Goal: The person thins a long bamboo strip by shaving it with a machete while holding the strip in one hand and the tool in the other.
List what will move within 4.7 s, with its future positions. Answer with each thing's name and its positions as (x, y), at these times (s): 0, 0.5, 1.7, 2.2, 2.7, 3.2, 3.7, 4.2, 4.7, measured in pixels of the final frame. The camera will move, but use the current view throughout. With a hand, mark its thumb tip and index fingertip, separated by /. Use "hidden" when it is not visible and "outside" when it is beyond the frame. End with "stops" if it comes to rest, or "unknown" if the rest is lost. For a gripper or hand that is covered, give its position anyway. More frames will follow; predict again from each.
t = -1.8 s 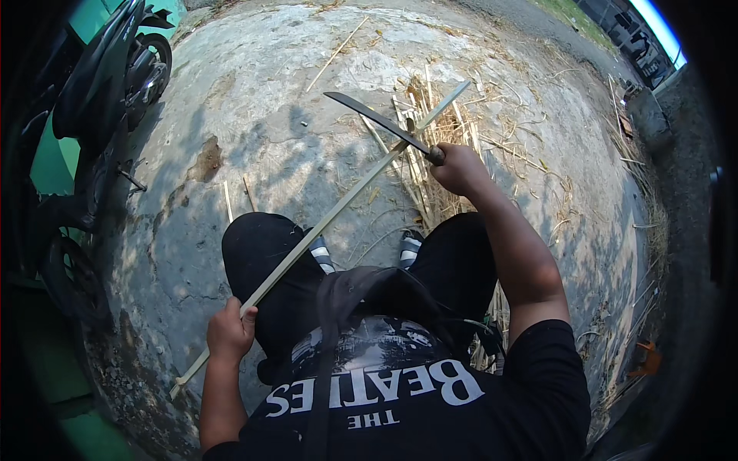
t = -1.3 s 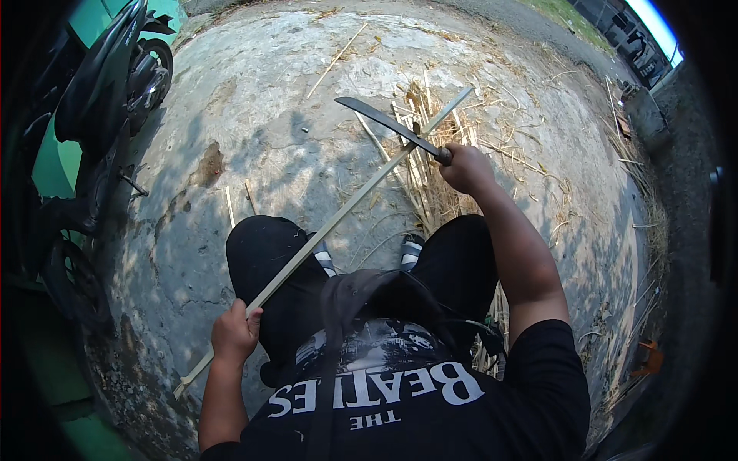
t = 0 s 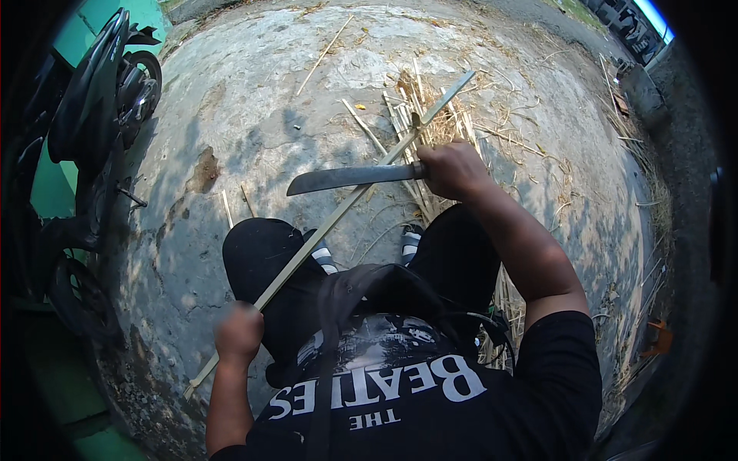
machete with wooden handle: (371, 174) (383, 130) (344, 156) (301, 123) (284, 203) (338, 90) (307, 108) (337, 94) (347, 99)
long bamboo strip: (327, 225) (325, 223) (312, 205) (287, 185) (291, 188) (297, 188) (296, 183) (297, 194) (282, 174)
left hand: (261, 312)/(244, 320) (263, 310)/(247, 319) (258, 335)/(253, 350) (265, 336)/(262, 348) (262, 334)/(259, 346) (260, 331)/(259, 343) (261, 329)/(259, 343) stops
right hand: (426, 166)/(430, 166) (429, 162)/(432, 162) (406, 160)/(409, 157) (357, 130)/(363, 130) (341, 167)/(346, 167) (357, 139)/(367, 136) (338, 155)/(354, 150) (372, 136)/(378, 131) (390, 123)/(412, 121)

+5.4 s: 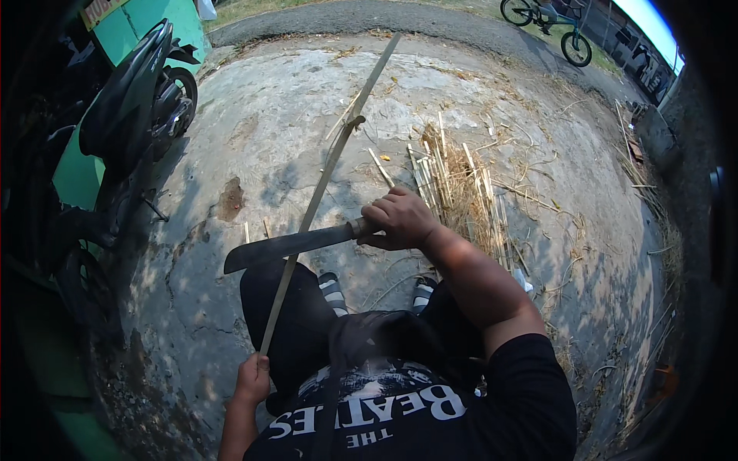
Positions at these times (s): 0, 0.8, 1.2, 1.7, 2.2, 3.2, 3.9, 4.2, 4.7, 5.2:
machete with wooden handle: (309, 241) (339, 145) (311, 202) (307, 193) (347, 142) (355, 138) (347, 141) (331, 154) (360, 156) (300, 212)
long bamboo strip: (310, 212) (303, 222) (304, 234) (302, 227) (308, 228) (311, 230) (298, 218) (296, 224) (319, 246) (307, 234)
right hand: (362, 236)/(371, 212) (372, 196)/(390, 198) (362, 212)/(380, 200) (353, 221)/(372, 213) (377, 188)/(395, 190) (370, 191)/(379, 199) (376, 188)/(396, 188) (362, 200)/(374, 209) (384, 190)/(402, 188) (352, 230)/(368, 214)

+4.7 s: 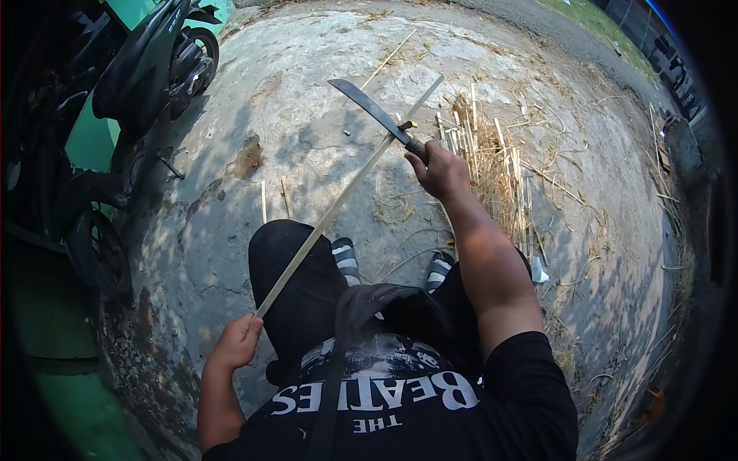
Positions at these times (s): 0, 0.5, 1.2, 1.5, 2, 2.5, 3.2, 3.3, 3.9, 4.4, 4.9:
machete with wooden handle: (384, 119) (316, 174) (315, 162) (360, 115) (297, 216) (355, 108) (307, 221) (332, 163) (358, 129) (367, 146) (335, 181)
long bamboo strip: (334, 210) (323, 197) (326, 191) (321, 192) (315, 188) (316, 185) (315, 200) (315, 204) (310, 208) (305, 237) (303, 248)
left hand: (259, 320)/(254, 335) (266, 317)/(262, 330) (269, 312)/(263, 326) (268, 313)/(262, 327) (270, 313)/(266, 329) (272, 315)/(264, 327) (261, 320)/(263, 340) (260, 323)/(261, 342) (270, 318)/(259, 320) (265, 318)/(249, 321) (254, 321)/(248, 314)
right hand: (408, 156)/(427, 156) (371, 196)/(389, 180) (365, 196)/(384, 184) (391, 169)/(409, 161) (353, 218)/(365, 195) (382, 162)/(404, 163) (364, 215)/(379, 197) (383, 185)/(400, 174) (385, 169)/(406, 176) (420, 166)/(421, 166) (398, 193)/(401, 191)

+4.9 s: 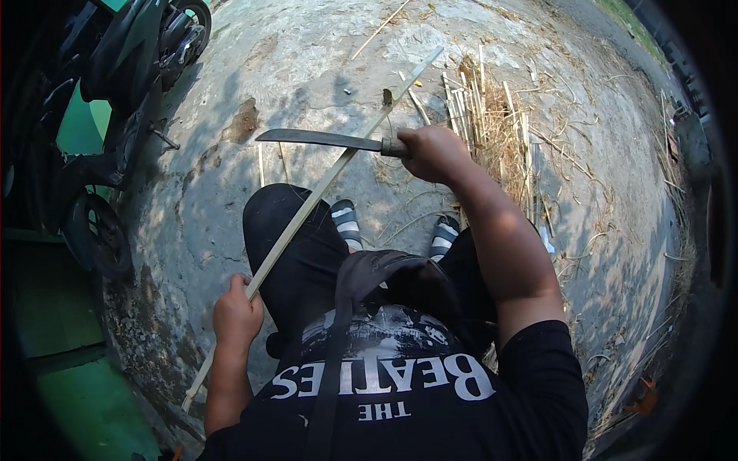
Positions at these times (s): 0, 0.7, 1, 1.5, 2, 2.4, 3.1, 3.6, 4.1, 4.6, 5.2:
machete with wooden handle: (339, 141) (396, 108) (411, 112) (415, 106) (425, 110) (433, 110) (431, 111) (402, 162) (441, 114) (437, 121) (404, 159)
long bamboo strip: (304, 212) (318, 214) (327, 216) (328, 217) (336, 217) (332, 221) (336, 218) (332, 227) (333, 222) (335, 224) (340, 225)
left hand: (253, 291)/(246, 283) (251, 287)/(250, 277) (255, 283)/(253, 272) stops
right hand: (406, 155)/(409, 152) (446, 136)/(450, 137) (457, 160)/(461, 158) (465, 148)/(469, 144) (474, 145)/(480, 147) (473, 163)/(477, 158) (490, 150)/(494, 148) (474, 172)/(478, 172) (479, 175)/(480, 167) (497, 155)/(500, 153) (486, 166)/(491, 165)

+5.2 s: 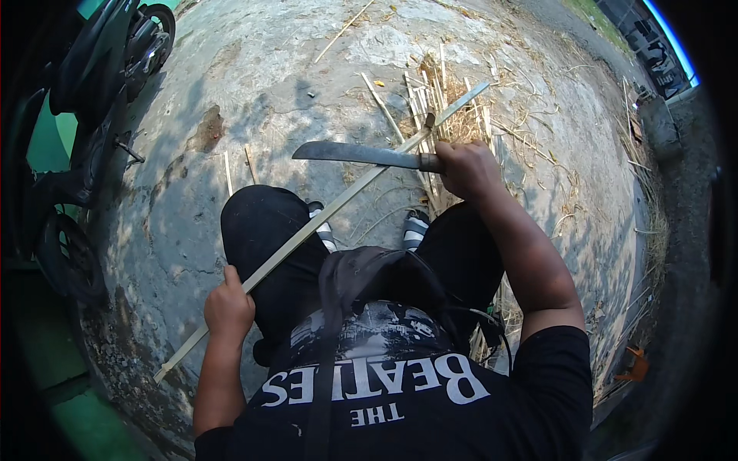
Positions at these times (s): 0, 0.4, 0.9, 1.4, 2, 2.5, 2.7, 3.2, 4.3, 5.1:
machete with wooden handle: (374, 156) (416, 106) (514, 100) (464, 75) (371, 88) (307, 143) (365, 104) (369, 86) (294, 156) (361, 80)
long bamboo strip: (314, 225) (311, 222) (318, 218) (310, 174) (287, 172) (299, 184) (297, 173) (300, 176) (303, 169) (302, 164)
left hand: (238, 288)/(232, 275) (239, 288)/(234, 274) (240, 281)/(235, 271) (236, 284)/(232, 271) (238, 291)/(232, 294) (242, 293)/(233, 301) (243, 292)/(234, 306) (246, 285)/(235, 302) (245, 278)/(234, 296) (243, 274)/(234, 293)
right hand: (453, 157)/(458, 156) (455, 162)/(455, 154) (517, 142)/(521, 145) (478, 149)/(485, 146) (423, 137)/(429, 130) (391, 141)/(395, 139) (424, 133)/(424, 131) (417, 130)/(416, 122) (367, 151)/(370, 148) (411, 119)/(411, 116)

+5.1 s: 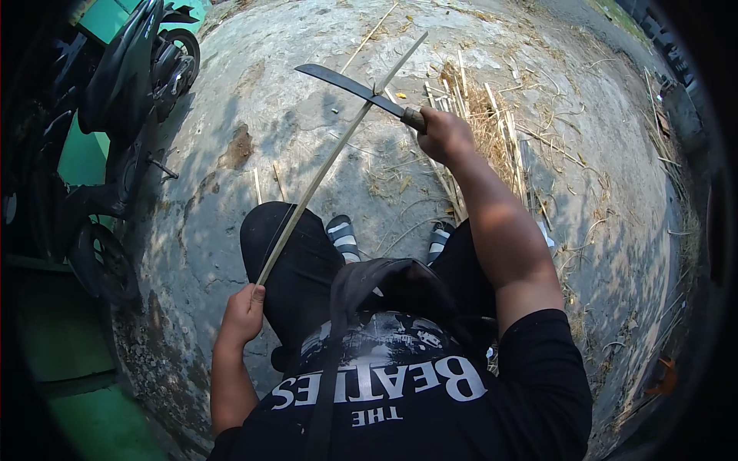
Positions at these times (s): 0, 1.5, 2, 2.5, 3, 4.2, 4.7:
machete with wooden handle: (368, 95) (348, 124) (317, 182) (347, 125) (370, 105) (367, 111) (322, 162)
long bamboo strip: (317, 181) (316, 201) (319, 199) (311, 200) (310, 214) (300, 224) (298, 220)
left hand: (262, 286)/(256, 303) (256, 325)/(259, 344) (255, 325)/(258, 344) (249, 327)/(256, 348) (243, 340)/(245, 358) (235, 334)/(226, 348) (239, 327)/(231, 343)
right hand: (421, 129)/(421, 126) (415, 141)/(417, 138) (390, 156)/(390, 154) (413, 132)/(413, 132) (427, 131)/(429, 127) (430, 131)/(427, 128) (389, 152)/(393, 153)

